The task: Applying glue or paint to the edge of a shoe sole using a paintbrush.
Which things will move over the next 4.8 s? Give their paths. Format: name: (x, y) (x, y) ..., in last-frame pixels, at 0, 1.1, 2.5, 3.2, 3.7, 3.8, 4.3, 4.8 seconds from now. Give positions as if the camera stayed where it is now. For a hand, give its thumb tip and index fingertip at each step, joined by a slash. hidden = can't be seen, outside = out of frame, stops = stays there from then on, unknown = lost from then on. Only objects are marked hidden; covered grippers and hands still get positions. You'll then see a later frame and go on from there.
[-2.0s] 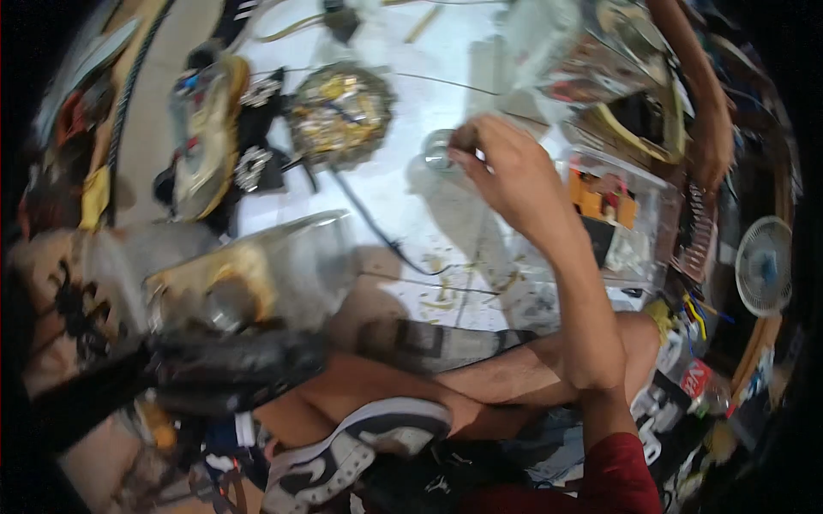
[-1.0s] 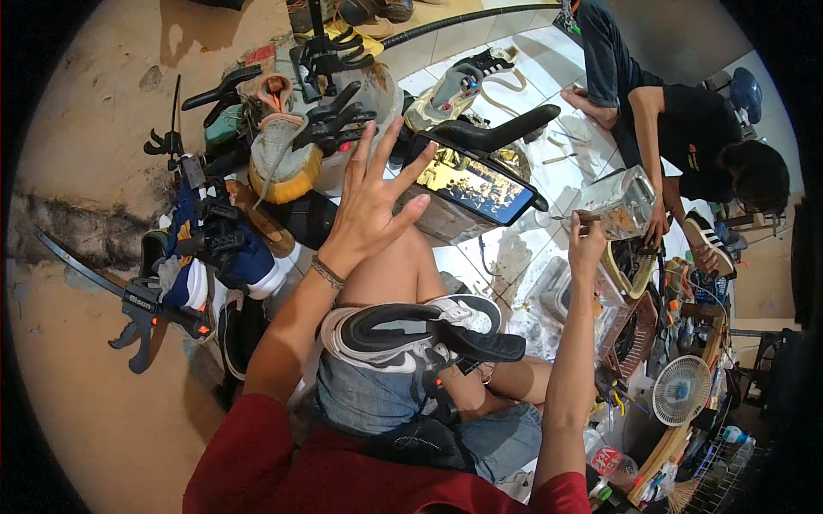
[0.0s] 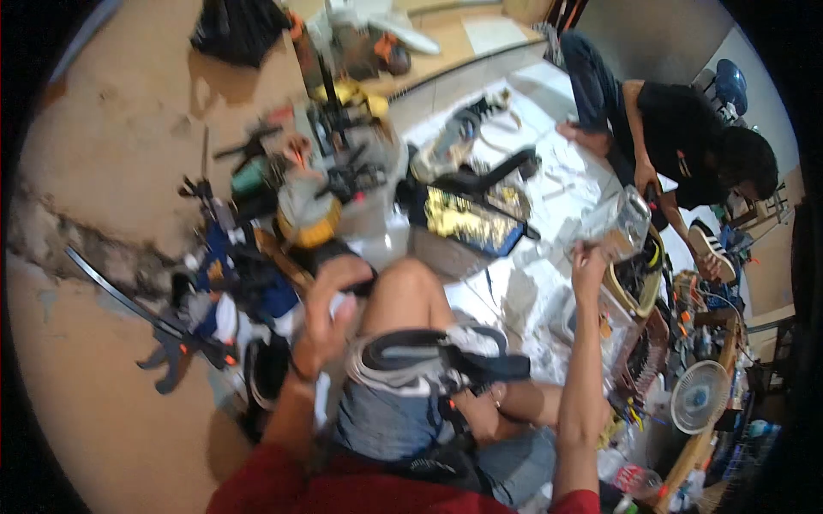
black, white and grey high-top sneaker: (428, 360) (407, 328) (510, 470) (542, 439) (487, 358) (485, 335) (457, 367) (528, 484)
wooden-handled applicator with metal tip: (586, 247) (582, 319) (573, 445) (610, 436) (610, 461) (609, 466) (596, 451) (625, 475)
left hand: (353, 302)/(363, 274) (368, 333)/(363, 290) (462, 472)/(484, 468) (487, 450)/(522, 416) (458, 339)/(459, 289) (445, 313)/(448, 273) (373, 405)/(394, 368) (479, 492)/(489, 484)
right hand: (578, 247)/(580, 247) (569, 312)/(567, 308) (565, 442)/(574, 431) (604, 425)/(608, 418) (614, 457)/(613, 445) (614, 466)/(614, 451) (607, 441)/(594, 425) (623, 470)/(634, 451)

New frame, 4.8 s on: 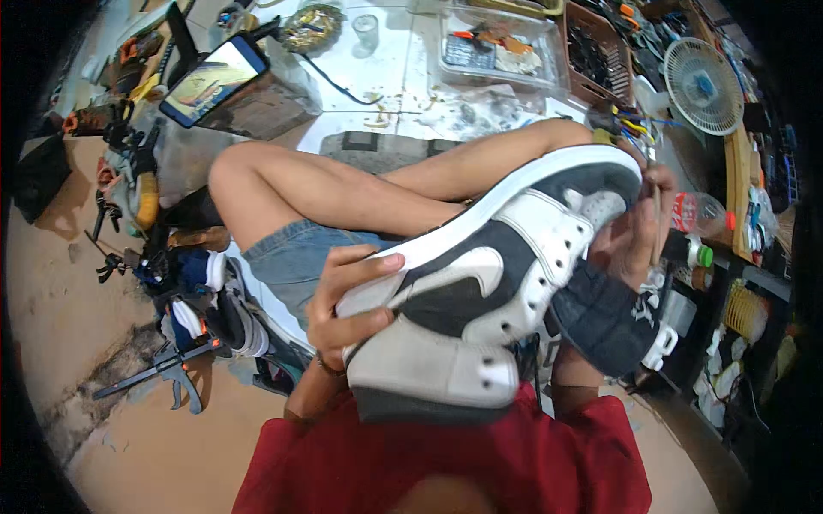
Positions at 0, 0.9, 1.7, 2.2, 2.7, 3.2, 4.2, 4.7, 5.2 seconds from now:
black, white and grey high-top sneaker: (482, 283) (555, 342) (540, 303) (540, 304) (535, 311) (530, 291) (533, 311) (537, 306) (537, 305)
wooden-handled applicator with metal tip: (657, 212) (678, 287) (653, 266) (661, 236) (608, 273) (605, 234) (603, 272) (590, 286) (586, 289)
left hand: (401, 327)/(390, 313) (497, 374)/(530, 325) (492, 350)/(525, 277) (491, 344)/(520, 282) (480, 348)/(522, 286) (486, 335)/(527, 268) (456, 354)/(534, 288) (455, 354)/(538, 288) (454, 355)/(541, 285)
right hand: (646, 203)/(649, 167) (675, 282)/(675, 267) (656, 247)/(649, 227) (691, 280)/(664, 226) (592, 267)/(599, 262) (593, 225)/(594, 223) (566, 265)/(581, 270) (545, 283)/(565, 278) (549, 283)/(564, 280)

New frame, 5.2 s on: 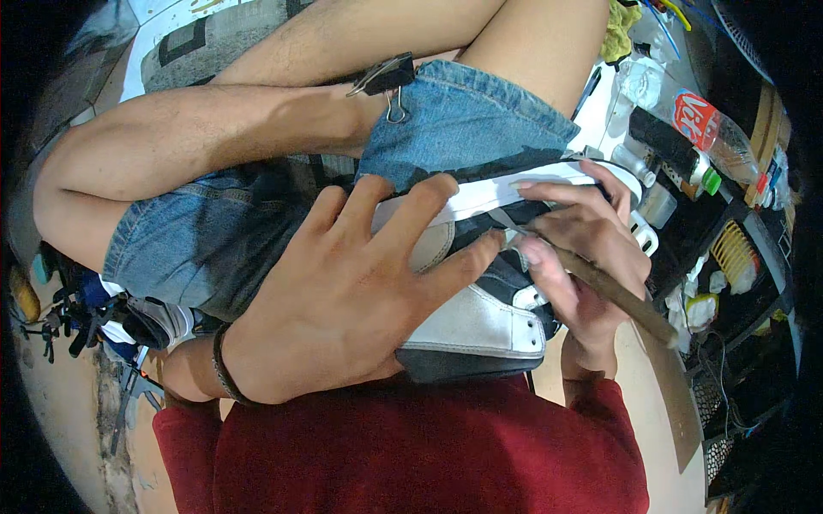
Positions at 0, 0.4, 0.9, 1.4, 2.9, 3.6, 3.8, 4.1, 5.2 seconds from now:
black, white and grey high-top sneaker: (491, 270) (500, 267) (497, 262) (496, 264) (495, 260) (492, 179) (493, 185) (456, 168) (472, 176)
wooden-handled applicator with metal tip: (579, 267) (594, 251) (598, 250) (591, 253) (591, 238) hidden hidden hidden hidden
left hand: (373, 346)/(500, 244) (380, 336)/(501, 236) (393, 321)/(495, 231) (393, 317)/(492, 230) (393, 316)/(490, 231) (387, 274)/(444, 145) (385, 259)/(438, 135) (377, 249)/(432, 127) (392, 236)/(454, 128)
right hand: (513, 244)/(541, 237) (534, 222)/(553, 229) (535, 213)/(555, 226) (524, 220)/(548, 223) (526, 207)/(544, 218) unknown

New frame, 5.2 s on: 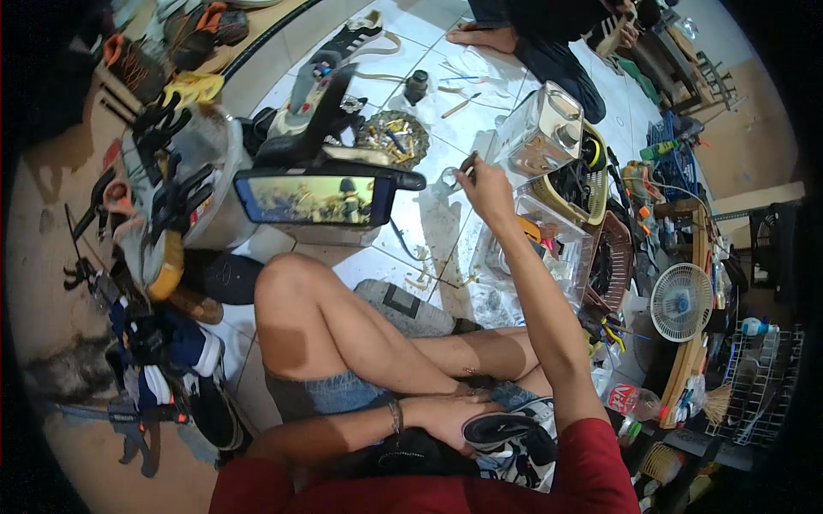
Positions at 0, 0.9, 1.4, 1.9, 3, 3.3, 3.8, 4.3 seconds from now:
black, white and grey high-top sneaker: (514, 434) (519, 447) (515, 467) stops
wooden-handled applicator with metal tip: (465, 166) (621, 255) (580, 459) (564, 462) stops
left hand: (471, 454)/(511, 416) (468, 463)/(509, 421) (461, 482)/(511, 459) (470, 486)/(515, 463) (463, 483)/(519, 458) stops
right hand: (467, 163)/(478, 165) (616, 250)/(603, 244) (570, 454)/(578, 450) (547, 456)/(554, 455) (545, 450)/(551, 451) (554, 450)/(557, 452) (545, 448)/(549, 449) (543, 449)/(543, 450)

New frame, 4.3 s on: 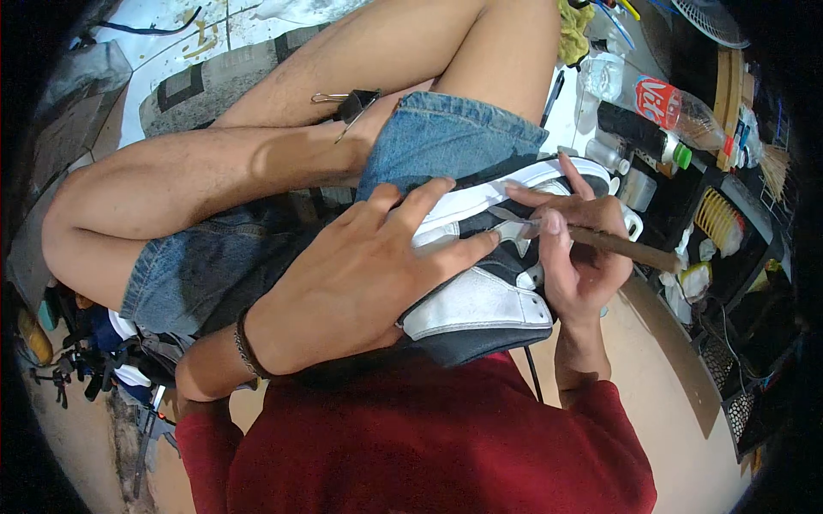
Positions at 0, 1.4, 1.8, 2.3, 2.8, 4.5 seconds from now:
black, white and grey high-top sneaker: (491, 261) (489, 259) (491, 258) (490, 255) (504, 248) (463, 209)
wooden-handled applicator with metal tip: (581, 235) (577, 228) (586, 226) (575, 221) outside hidden
left hand: (403, 307)/(487, 239) (391, 304)/(493, 236) (392, 304)/(491, 237) (388, 301)/(487, 233) (414, 291)/(484, 216) (401, 259)/(464, 170)
right hand: (535, 213)/(539, 215) (535, 202)/(545, 214) (557, 201)/(560, 215) (537, 198)/(544, 209) outside unknown

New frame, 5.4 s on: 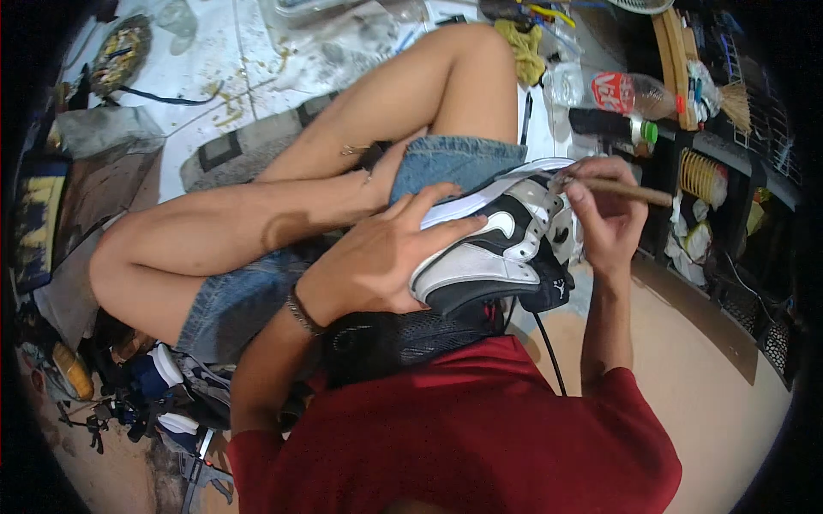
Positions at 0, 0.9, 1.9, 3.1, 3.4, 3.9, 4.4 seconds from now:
wooden-handled applicator with metal tip: (594, 184) (555, 209) (553, 203) (554, 204) (557, 213) (557, 219) (560, 210)
left hand: (428, 299)/(484, 222) (413, 300)/(484, 229) (415, 298)/(486, 228) (407, 298)/(484, 230) (410, 296)/(485, 229) (416, 293)/(484, 235) (418, 293)/(484, 234)
right hand: (568, 187)/(573, 170) (522, 207)/(528, 203) (521, 200)/(525, 201) (528, 194)/(531, 203) (518, 206)/(521, 206) (515, 213)/(523, 216) (520, 206)/(532, 206)

